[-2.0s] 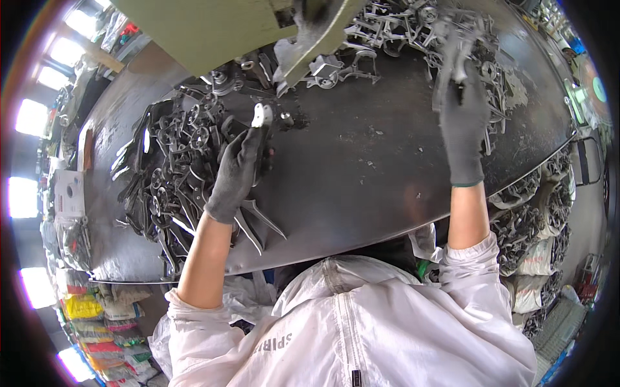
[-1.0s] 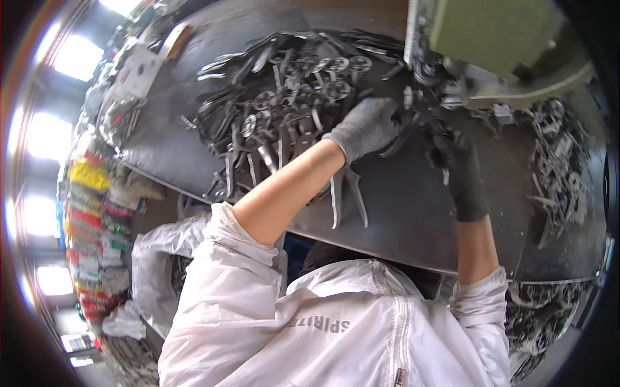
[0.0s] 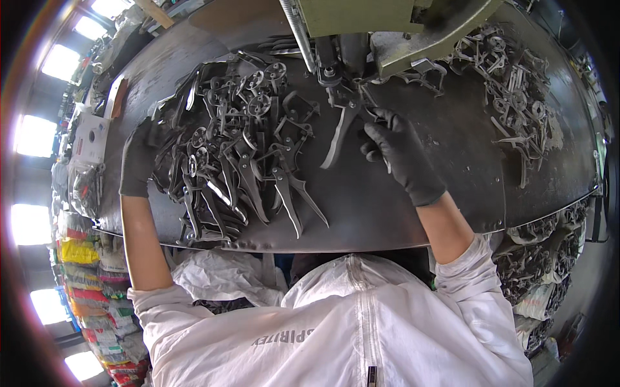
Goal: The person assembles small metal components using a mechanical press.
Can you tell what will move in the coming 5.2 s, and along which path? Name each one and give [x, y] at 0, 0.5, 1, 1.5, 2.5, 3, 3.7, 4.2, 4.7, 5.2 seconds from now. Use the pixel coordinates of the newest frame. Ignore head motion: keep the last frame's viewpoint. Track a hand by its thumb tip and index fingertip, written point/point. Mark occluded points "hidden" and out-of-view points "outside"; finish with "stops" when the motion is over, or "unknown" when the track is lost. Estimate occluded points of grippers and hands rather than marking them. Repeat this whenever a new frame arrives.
steel lever handle: [341, 131] hidden hidden hidden [290, 176] stops
cast metal plier frame: [370, 113] hidden hidden hidden [308, 169] stops
steel lever handle: hidden [335, 122] [335, 106] [338, 109] [363, 129] [310, 125] hidden hidden hidden hidden
cast metal plier frame: hidden [366, 82] [373, 100] [368, 104] [380, 115] [338, 123] hidden hidden hidden hidden
steel lever handle: hidden hidden hidden hidden hidden [139, 154] [315, 97] [339, 104] [349, 120] [356, 131]
cast metal plier frame: hidden hidden hidden hidden hidden [411, 88] [406, 97] [372, 101] [382, 106] [376, 116]
left hand: [156, 135]/[154, 117] [344, 154]/[337, 142] [339, 106]/[344, 113] [342, 117]/[338, 119] [175, 172]/[174, 167] [128, 152]/[141, 146] [338, 117]/[344, 111] [342, 117]/[346, 102] [216, 100]/[216, 99] [169, 158]/[166, 155]
right hand: [367, 126]/[364, 118] [355, 68]/[356, 65] [376, 100]/[372, 100] [361, 107]/[356, 104] [375, 120]/[370, 116] [404, 84]/[400, 85] [409, 111]/[406, 90] [370, 104]/[366, 99] [378, 113]/[374, 105] [375, 124]/[371, 115]

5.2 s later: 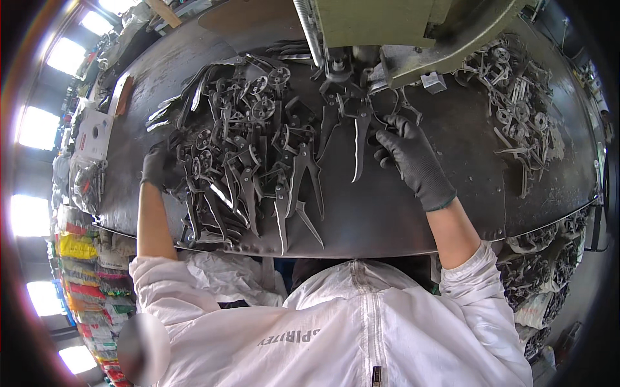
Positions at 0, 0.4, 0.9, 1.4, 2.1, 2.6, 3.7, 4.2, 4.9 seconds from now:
steel lever handle: [361, 137] [342, 130] hidden hidden hidden hidden hidden hidden hidden
steel lever handle: [172, 143] [268, 121] [326, 116] [346, 109] [358, 129] [366, 140] hidden hidden hidden
cast metal plier frame: [403, 103] [403, 103] [395, 115] [385, 106] [382, 115] [384, 123] hidden hidden hidden
steel lever handle: hidden hidden hidden hidden hidden [161, 149] [337, 113] [350, 112] [363, 129]
cast metal plier frame: hidden hidden hidden hidden hidden hidden [394, 101] [380, 108] [393, 112]
left hand: [173, 158]/[171, 154] [254, 139]/[264, 120] [326, 133]/[324, 134] [341, 118]/[347, 110] [192, 125]/[191, 114] [158, 164]/[157, 158] [331, 126]/[331, 114] [345, 120]/[355, 115] [191, 129]/[187, 121]
right hand: [381, 131]/[377, 122] [372, 130]/[369, 118] [409, 105]/[388, 97] [384, 110]/[377, 104] [381, 116]/[377, 112] [380, 127]/[373, 124] [396, 100]/[391, 95] [376, 111]/[373, 105] [387, 117]/[383, 108]

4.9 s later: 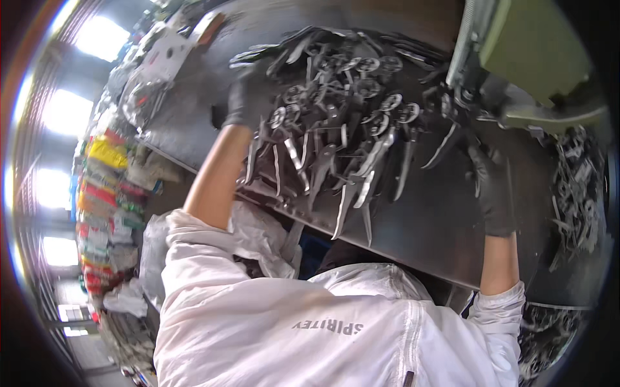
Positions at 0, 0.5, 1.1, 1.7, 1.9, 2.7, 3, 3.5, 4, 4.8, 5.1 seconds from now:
steel lever handle: [444, 145] [444, 164] [379, 163] hidden hidden hidden hidden hidden hidden hidden hidden
cast metal plier frame: [475, 140] [467, 159] [402, 185] hidden hidden hidden hidden hidden hidden hidden hidden
steel lever handle: hidden [213, 114] [289, 127] [458, 178] [428, 136] [434, 129] [432, 141] [440, 158] [423, 136] hidden hidden
cast metal plier frame: hidden hidden [552, 203] [566, 227] [592, 201] [462, 136] [462, 141] [462, 151] [441, 152] hidden hidden
steel lever handle: hidden hidden hidden hidden hidden hidden hidden hidden [343, 11] [414, 121] [434, 119]
cast metal plier frame: hidden hidden hidden hidden hidden hidden hidden hidden hidden [511, 158] [465, 135]
left hand: [279, 82]/[276, 72] [205, 119]/[203, 108] [204, 112]/[204, 104] [441, 172]/[447, 168] [425, 143]/[423, 144] [422, 144]/[429, 135] [385, 59]/[383, 43] [365, 49]/[369, 43] [353, 26]/[353, 23] [420, 135]/[415, 134] [433, 125]/[434, 118]
right hand: [473, 143]/[469, 133] [462, 157]/[462, 148] [553, 205]/[556, 203] [567, 230]/[574, 234] [573, 212]/[579, 212] [460, 138]/[455, 132] [461, 148]/[460, 137] [460, 159]/[458, 147] [459, 165]/[462, 149] [517, 170]/[514, 160] [472, 138]/[466, 129]

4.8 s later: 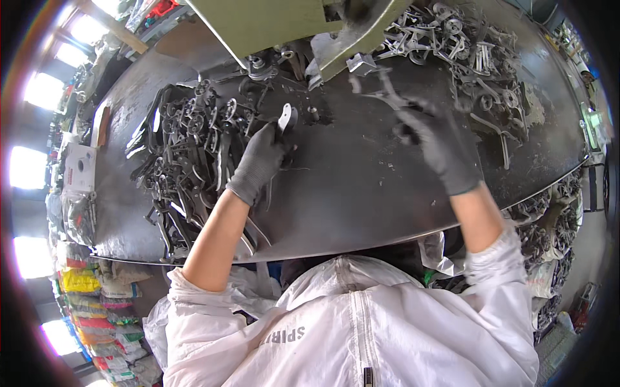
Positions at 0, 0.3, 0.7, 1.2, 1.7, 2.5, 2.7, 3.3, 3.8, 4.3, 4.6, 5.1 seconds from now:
steel lever handle: [284, 123] [301, 110] [307, 109] [308, 112] [308, 131] [323, 142] [275, 134] hidden hidden hidden hidden hidden
cast metal plier frame: [395, 100] [333, 107] [337, 98] [334, 101] [335, 113] [342, 121] [306, 120] hidden hidden hidden hidden hidden
steel lever handle: hidden hidden hidden hidden hidden hidden [211, 92] [328, 139] [298, 109] [306, 108] [311, 129] [305, 142]
cast metal plier frame: hidden hidden hidden hidden hidden hidden hidden [503, 127] [365, 94] [337, 102] [338, 110] [331, 118]
left hand: [294, 132]/[293, 132] [300, 116]/[303, 109] [297, 114]/[302, 102] [302, 114]/[312, 105] [272, 79]/[274, 78] [228, 50]/[231, 57] [209, 119]/[207, 100] [322, 143]/[322, 144] [295, 116]/[301, 120] [302, 117]/[311, 112] [293, 102]/[295, 99] [242, 72]/[244, 56]
right hand: [408, 107]/[402, 100] [341, 106]/[333, 101] [335, 108]/[330, 97] [330, 105]/[327, 103] [338, 122]/[334, 114] [340, 133]/[340, 118] [316, 130]/[317, 114] [498, 128]/[500, 127] [373, 111]/[367, 94] [332, 109]/[335, 99] [337, 117]/[338, 111] [337, 123]/[336, 116]

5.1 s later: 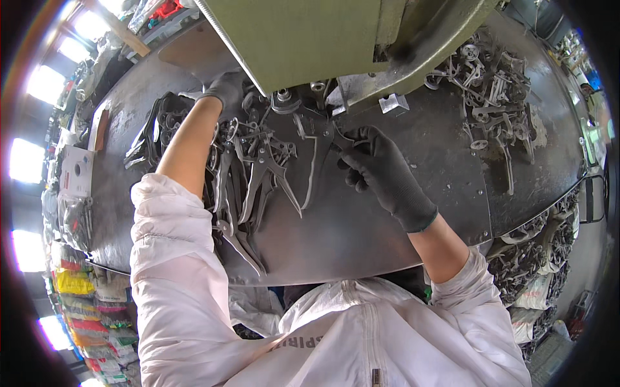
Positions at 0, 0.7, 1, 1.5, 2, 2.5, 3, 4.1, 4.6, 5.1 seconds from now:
steel lever handle: hidden [326, 155] [297, 146] [309, 134] [314, 142] [319, 158] [320, 170] [291, 221] stops
cast metal plier frame: hidden hidden [512, 157] [380, 126] [343, 138] [346, 137] [342, 146] hidden hidden hidden
steel lever handle: hidden hidden hidden hidden hidden hidden hidden [318, 135] [313, 145] [319, 156]
cast metal plier frame: hidden hidden hidden hidden hidden hidden hidden [354, 124] [343, 135] [344, 132]
left hand: [249, 85]/[251, 69] [312, 169]/[314, 150] [299, 153]/[300, 153] [312, 139]/[315, 142] [302, 154]/[309, 141] [271, 73]/[273, 62] [261, 64]/[262, 55] [313, 143]/[318, 140] [312, 151]/[317, 145] [266, 71]/[264, 62]
right hand: [350, 150]/[349, 140] [351, 157]/[354, 135] [506, 151]/[516, 147] [389, 129]/[383, 118] [338, 139]/[339, 134] [343, 140]/[342, 135] [342, 153]/[341, 148] [358, 124]/[351, 124] [339, 135]/[334, 134] [345, 138]/[340, 134]

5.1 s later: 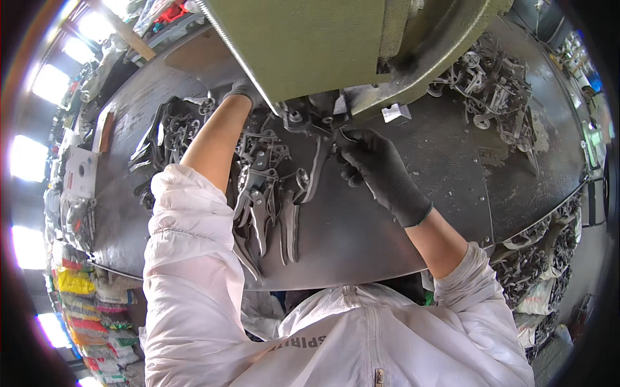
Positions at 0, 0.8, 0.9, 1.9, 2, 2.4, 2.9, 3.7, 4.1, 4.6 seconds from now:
steel lever handle: [318, 164] [307, 163] [304, 169] [280, 218] [280, 218] [280, 218] [280, 218] hidden hidden hidden
cast metal plier frame: [343, 139] [337, 152] hidden hidden hidden hidden hidden hidden hidden hidden
steel lever handle: hidden [240, 149] [337, 177] [316, 143] [315, 152] [320, 162] [327, 174] [287, 243] [287, 243] hidden
cast metal plier frame: hidden hidden hidden [344, 136] [343, 142] [347, 144] [347, 152] hidden hidden hidden
steel lever handle: hidden hidden hidden hidden hidden hidden hidden [297, 179] [287, 155] [293, 167]
left hand: [266, 78]/[263, 69] [234, 146]/[248, 139] [315, 181]/[323, 166] [313, 149]/[315, 137] [320, 150]/[324, 140] [272, 97]/[273, 84] [272, 57]/[274, 52] [306, 203]/[307, 191] [288, 172]/[280, 166] [316, 181]/[314, 169]
right hand: [344, 146]/[339, 142] [332, 166]/[328, 157] [362, 133]/[360, 123] [345, 145]/[339, 133] [341, 148]/[337, 136] [347, 155]/[340, 144] [347, 163]/[345, 150] [387, 91]/[387, 81] [406, 99]/[410, 102] [406, 93]/[408, 100]

